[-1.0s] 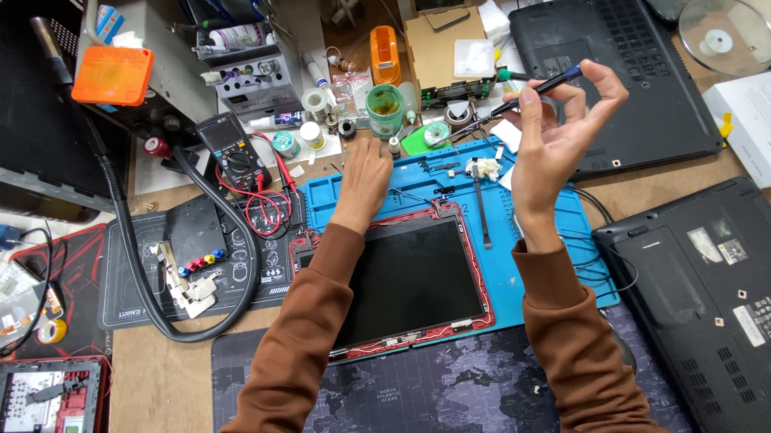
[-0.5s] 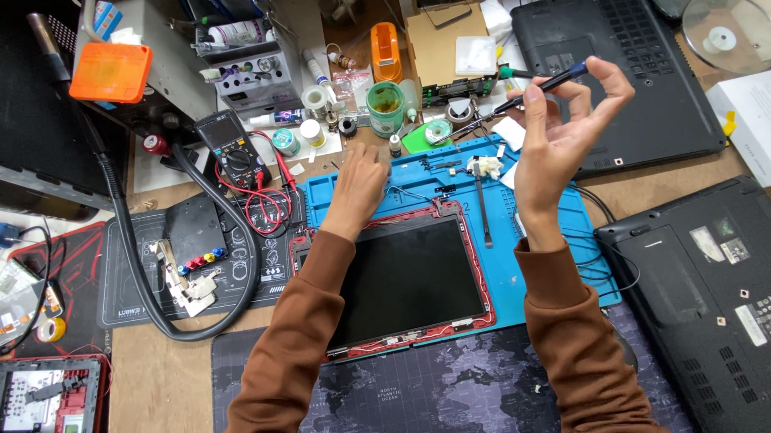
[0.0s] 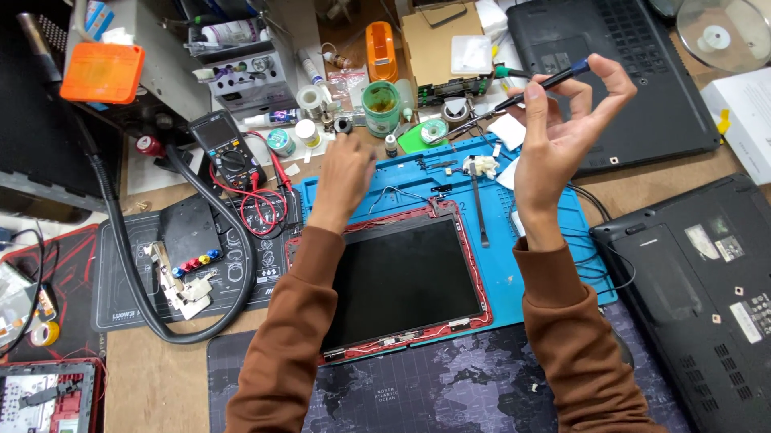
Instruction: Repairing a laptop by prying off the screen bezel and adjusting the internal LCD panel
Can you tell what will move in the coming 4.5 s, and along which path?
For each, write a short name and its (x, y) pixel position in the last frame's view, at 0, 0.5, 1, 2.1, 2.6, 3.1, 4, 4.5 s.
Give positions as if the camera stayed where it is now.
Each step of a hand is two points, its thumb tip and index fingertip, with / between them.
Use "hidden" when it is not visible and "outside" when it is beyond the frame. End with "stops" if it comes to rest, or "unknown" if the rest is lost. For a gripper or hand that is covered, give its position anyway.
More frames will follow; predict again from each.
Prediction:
black precision screwdriver with blue cap: (518, 99) (516, 99) (518, 98) (512, 100) (510, 101) (507, 103) (454, 174) (483, 174)
left hand: (374, 162)/(371, 157) (375, 169)/(374, 165) (367, 165)/(373, 156) (365, 169)/(374, 170) (373, 167)/(381, 167) (366, 171)/(379, 165) (411, 214)/(423, 205) (445, 204)/(454, 197)
right hand: (536, 83)/(589, 66) (535, 82)/(589, 65) (536, 82)/(590, 65) (531, 84)/(582, 67) (528, 86)/(578, 70) (523, 87)/(576, 69) (460, 165)/(481, 131) (486, 165)/(511, 135)

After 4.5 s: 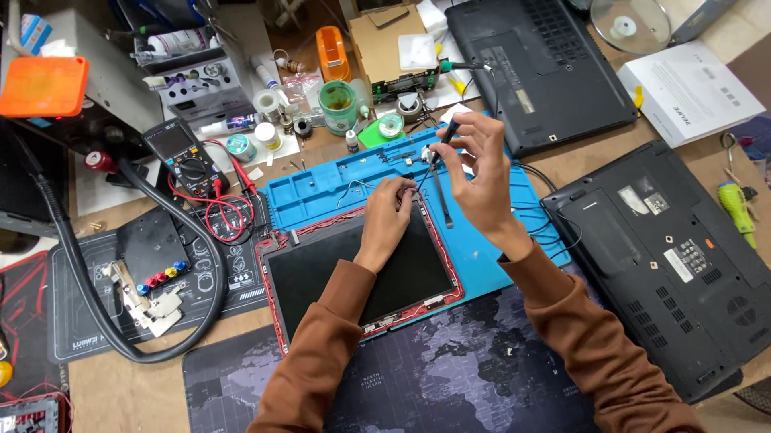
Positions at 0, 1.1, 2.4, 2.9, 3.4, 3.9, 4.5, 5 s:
black precision screwdriver with blue cap: (438, 153) (415, 148) (421, 154) (423, 158) (457, 140) (444, 130) (456, 119) (463, 116)
left hand: (409, 192)/(417, 184) (414, 192)/(416, 189) (411, 199)/(414, 187) (403, 193)/(408, 182) (372, 181)/(376, 172) (367, 166)/(369, 163) (338, 169)/(343, 171) (328, 178)/(337, 185)
right hand: (440, 145)/(459, 114) (409, 132)/(419, 119) (426, 134)/(432, 117) (428, 139)/(439, 118) (495, 121)/(525, 106) (484, 112)/(514, 98) (502, 100)/(532, 86) (507, 96)/(534, 82)

